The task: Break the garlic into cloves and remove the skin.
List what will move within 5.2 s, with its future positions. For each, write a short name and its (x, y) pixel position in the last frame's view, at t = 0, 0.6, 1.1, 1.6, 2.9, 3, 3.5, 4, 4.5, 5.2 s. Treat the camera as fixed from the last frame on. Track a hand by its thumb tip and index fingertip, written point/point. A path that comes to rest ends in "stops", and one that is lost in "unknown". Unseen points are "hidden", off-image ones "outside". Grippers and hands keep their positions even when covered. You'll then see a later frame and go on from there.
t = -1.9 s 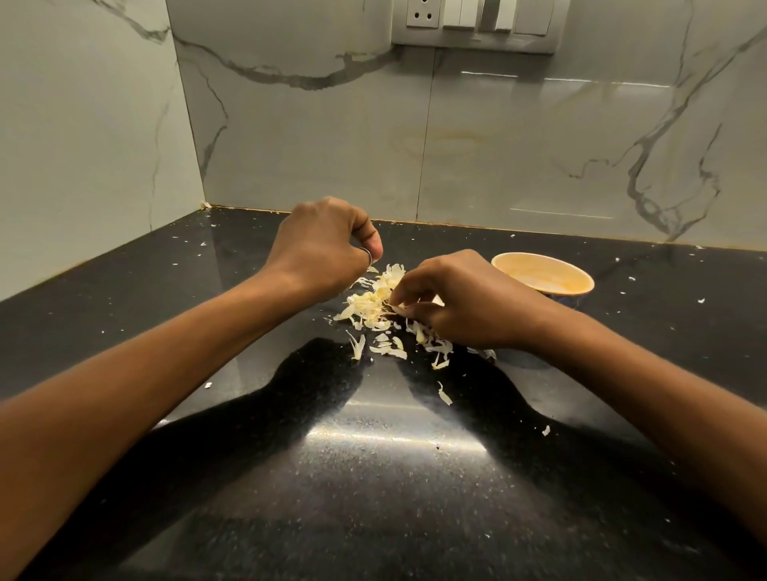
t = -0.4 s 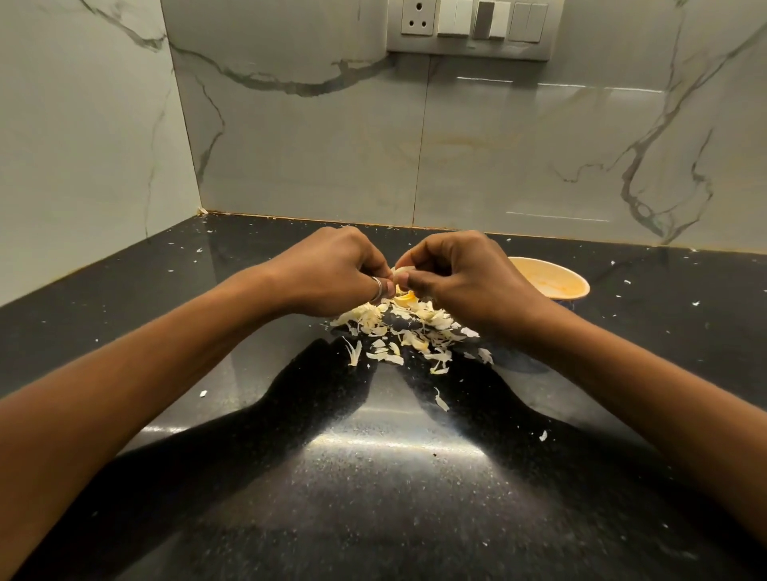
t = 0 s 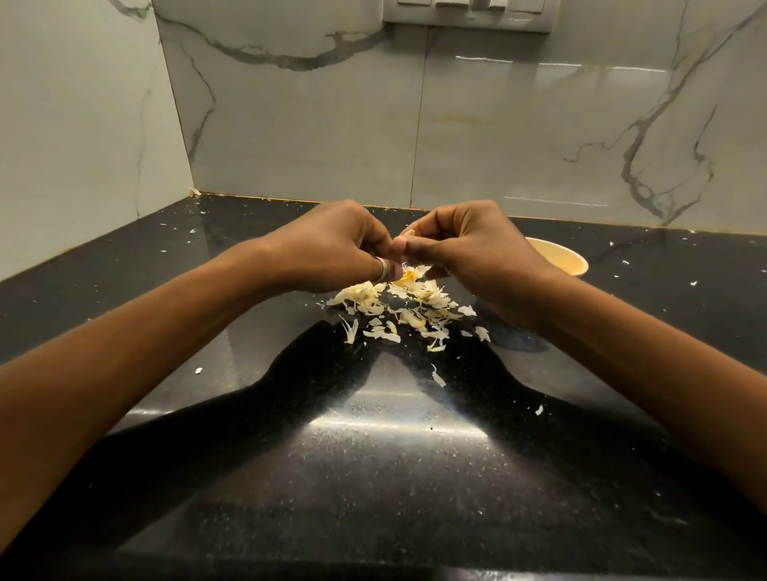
left hand: (399, 273)/(404, 273) (410, 233)/(404, 248) (387, 234)/(398, 242) (385, 233)/(395, 244) (383, 226)/(384, 251) (376, 229)/(372, 253) (389, 231)/(395, 233) (402, 238)/(401, 238) (397, 239)/(397, 246) (392, 235)/(390, 245)
right hand: (401, 243)/(403, 248) (392, 251)/(408, 239) (394, 250)/(404, 245) (396, 255)/(403, 249) (407, 247)/(412, 236) (411, 241)/(413, 232) (400, 253)/(400, 249) (402, 244)/(395, 241) stops

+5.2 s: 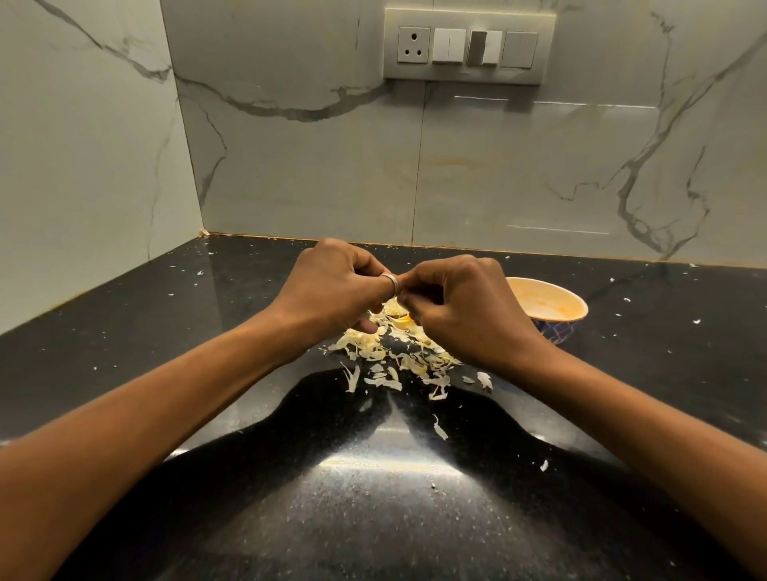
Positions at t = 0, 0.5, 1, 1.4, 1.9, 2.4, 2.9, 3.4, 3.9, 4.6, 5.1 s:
small garlic clove: hidden (415, 264) (400, 289) (399, 297) (400, 297) (394, 291) (405, 286) (402, 288) (406, 285) (402, 293) (396, 293)
left hand: (393, 281)/(391, 290) (388, 281)/(377, 286) (395, 282)/(396, 282) (393, 289)/(398, 292) (393, 289)/(398, 300) (390, 282)/(396, 292) (390, 277)/(392, 295) (374, 276)/(363, 304) (378, 282)/(383, 284) (397, 285)/(396, 287) (406, 287)/(398, 295)
right hand: (404, 290)/(393, 288) (414, 275)/(408, 270) (402, 294)/(397, 293) (416, 296)/(402, 296) (413, 301)/(400, 298) (399, 291)/(395, 292) (419, 284)/(408, 287) (417, 288)/(407, 290) (418, 284)/(409, 287) (413, 291)/(407, 287) (406, 295)/(408, 284)

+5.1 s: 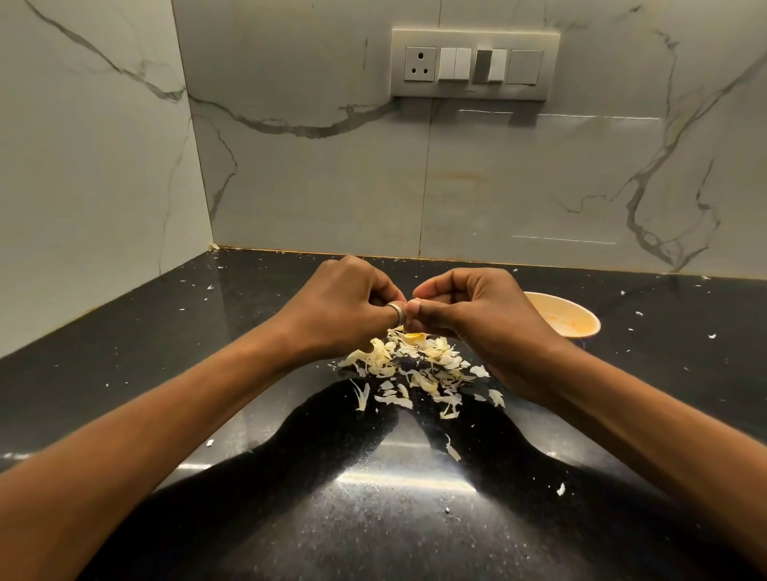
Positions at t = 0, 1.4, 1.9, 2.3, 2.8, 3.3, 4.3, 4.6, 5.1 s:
small garlic clove: (405, 309) (407, 299) (412, 299) (418, 298) (426, 287) (422, 289) (417, 298) stops
left hand: (416, 303)/(407, 311) (402, 299)/(406, 310) (404, 296)/(407, 307) (403, 293)/(400, 309) (399, 298)/(377, 323) (413, 300)/(413, 304) (399, 303)/(405, 312) (394, 290)/(395, 302) (412, 287)/(404, 298)
right hand: (415, 312)/(417, 300) (413, 310)/(408, 298) (418, 299)/(411, 301) (422, 293)/(416, 298) (428, 285)/(425, 288) (425, 288)/(421, 289) (421, 299)/(413, 296) (423, 294)/(411, 294) (422, 305)/(413, 302)

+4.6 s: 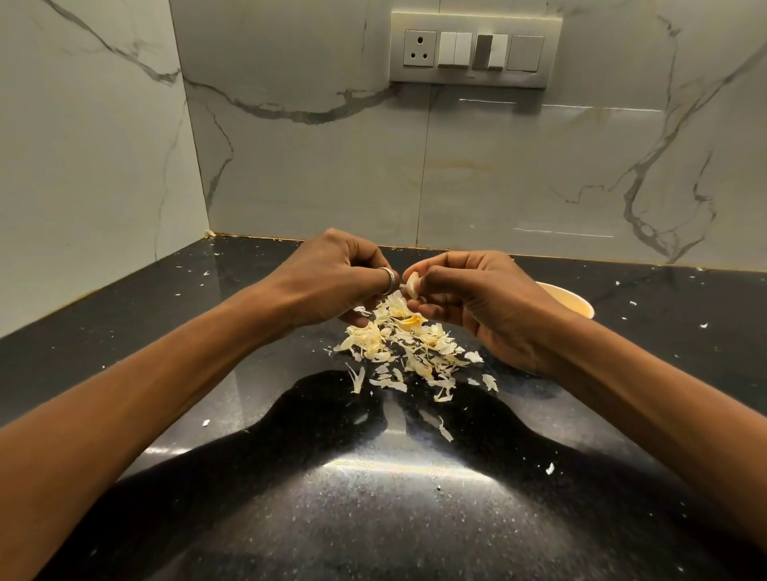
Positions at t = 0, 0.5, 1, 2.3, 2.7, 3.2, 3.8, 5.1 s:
small garlic clove: (412, 285) (414, 289) (405, 295) (407, 302) (404, 298) (414, 278) (407, 292) (402, 294)
left hand: (390, 276)/(391, 288) (408, 273)/(400, 283) (398, 288)/(401, 291) (400, 288)/(403, 297) (395, 286)/(396, 298) (386, 275)/(381, 297) (393, 285)/(402, 293) (399, 281)/(395, 300)
right hand: (418, 279)/(407, 279) (417, 291)/(409, 288) (406, 309)/(402, 294) (408, 308)/(402, 292) (404, 307)/(402, 295) (418, 291)/(412, 282) (410, 302)/(407, 293) (403, 301)/(404, 295)

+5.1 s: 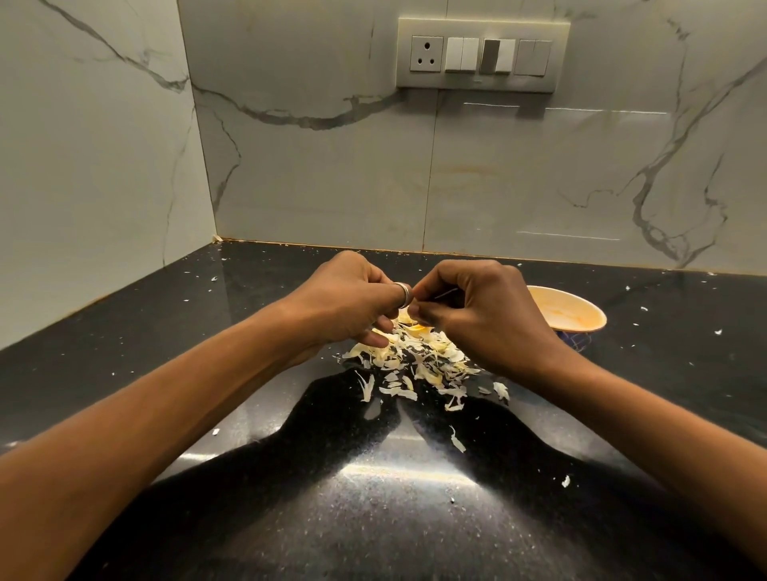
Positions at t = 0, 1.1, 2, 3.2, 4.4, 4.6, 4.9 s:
small garlic clove: (411, 301) (425, 285) (423, 291) (425, 274) (423, 292) stops
left hand: (408, 288)/(404, 306) (428, 294)/(422, 290) (407, 280)/(405, 285) (429, 282)/(423, 288) (414, 302)/(414, 293) (410, 298)/(413, 285) (411, 296)/(413, 291)
right hand: (413, 308)/(413, 302) (432, 284)/(430, 279) (430, 291)/(415, 279) (434, 278)/(420, 266) (426, 302)/(414, 293) stops

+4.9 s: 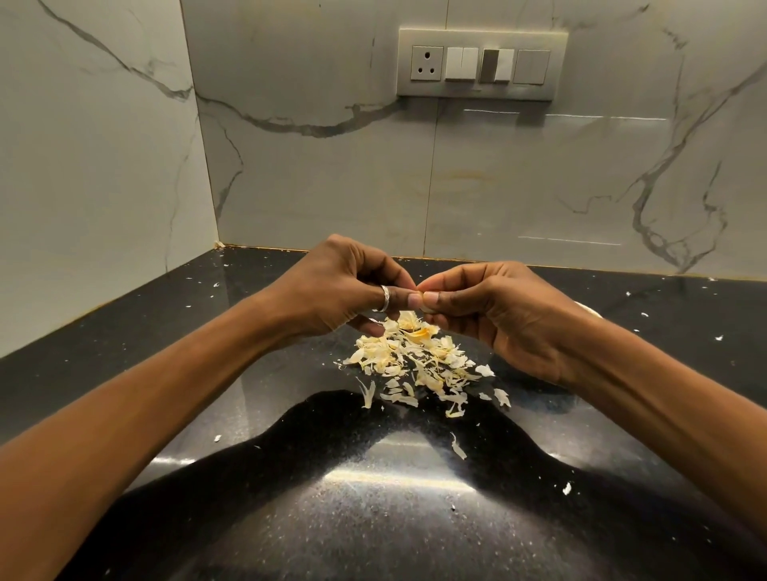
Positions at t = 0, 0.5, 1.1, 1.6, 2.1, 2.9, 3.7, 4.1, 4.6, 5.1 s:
small garlic clove: (421, 296) (420, 296) (415, 306) (419, 305) (427, 292) (419, 294) (427, 289) (437, 282) (487, 268) hidden
left hand: (412, 303)/(413, 297) (408, 305)/(411, 297) (415, 317)/(409, 307) (414, 308)/(410, 302) (409, 303)/(404, 300) (403, 297)/(412, 294) (421, 306)/(423, 313) (424, 312)/(403, 313) (400, 311)/(407, 304) (402, 309)/(378, 300)
right hand: (428, 307)/(416, 296) (427, 311)/(416, 300) (429, 319)/(415, 308) (425, 309)/(414, 301) (436, 295)/(423, 281) (427, 303)/(417, 293) (434, 294)/(423, 281) (442, 285)/(434, 276) (492, 264)/(486, 263) (511, 292)/(505, 294)

